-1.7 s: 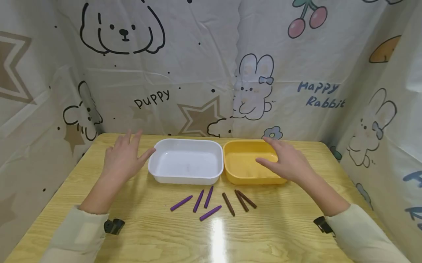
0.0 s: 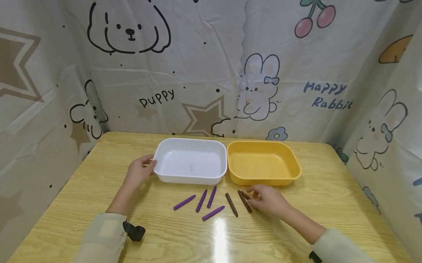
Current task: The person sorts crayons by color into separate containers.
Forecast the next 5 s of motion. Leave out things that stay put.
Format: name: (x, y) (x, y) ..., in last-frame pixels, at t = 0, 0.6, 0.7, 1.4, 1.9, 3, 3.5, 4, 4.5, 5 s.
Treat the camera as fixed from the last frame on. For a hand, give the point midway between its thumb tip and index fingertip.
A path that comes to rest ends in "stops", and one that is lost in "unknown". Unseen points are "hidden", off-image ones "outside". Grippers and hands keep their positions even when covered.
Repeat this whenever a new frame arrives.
brown crayon: (247, 197) (248, 196) (248, 196) (250, 193) (245, 184) (228, 172) (218, 168) (210, 166) (201, 166) (197, 167)
right hand: (246, 194) (246, 197) (248, 197) (249, 192) (244, 184) (229, 173) (219, 170) (211, 168) (203, 167) (198, 167)

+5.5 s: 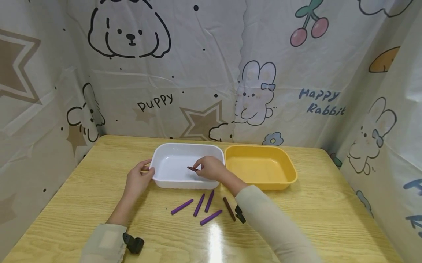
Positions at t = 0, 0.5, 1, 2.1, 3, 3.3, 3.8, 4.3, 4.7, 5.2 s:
right hand: (195, 170) (195, 171) (195, 173) (199, 167) (215, 170) (223, 174) (235, 185) (240, 195) (240, 199) (238, 202)

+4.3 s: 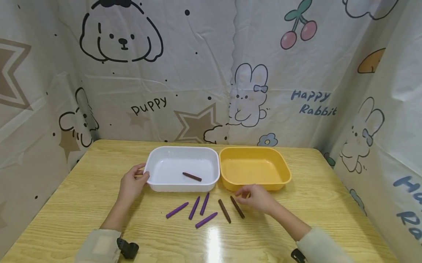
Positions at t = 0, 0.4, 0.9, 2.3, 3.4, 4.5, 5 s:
brown crayon: (237, 207) (237, 207) (236, 205) (233, 198) (222, 183) (207, 171) (201, 169)
right hand: (235, 196) (235, 200) (233, 204) (232, 198) (223, 184) (209, 172) (202, 170)

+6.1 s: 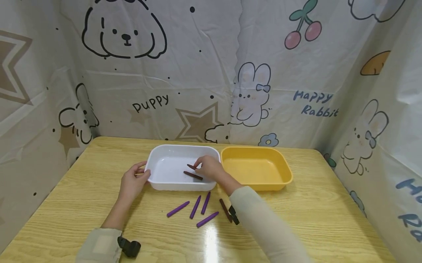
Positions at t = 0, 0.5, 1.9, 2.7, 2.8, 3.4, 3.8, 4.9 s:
right hand: (195, 169) (195, 170) (194, 165) (199, 169) (201, 170) (209, 182) (216, 189) (224, 203)

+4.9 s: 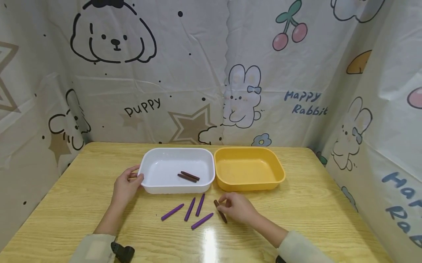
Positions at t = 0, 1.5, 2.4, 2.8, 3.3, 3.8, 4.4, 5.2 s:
brown crayon: (220, 211) (222, 200) (218, 189) (213, 183) (212, 178) (206, 171) (198, 166) (193, 167)
right hand: (218, 204) (220, 199) (216, 189) (212, 184) (209, 178) (205, 171) (197, 166) (192, 167)

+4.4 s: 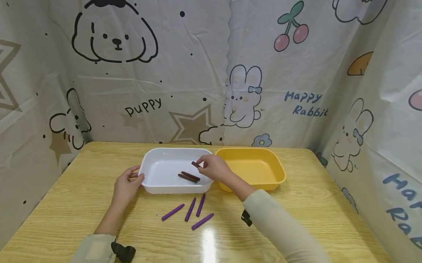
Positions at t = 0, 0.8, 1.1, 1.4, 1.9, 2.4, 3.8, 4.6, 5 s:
brown crayon: (199, 167) (193, 167) (192, 168) (190, 170) (189, 171) (189, 172) (194, 174) stops
right hand: (198, 166) (192, 168) (191, 168) (190, 170) (189, 170) (190, 170) (194, 160) (209, 154) (217, 154)

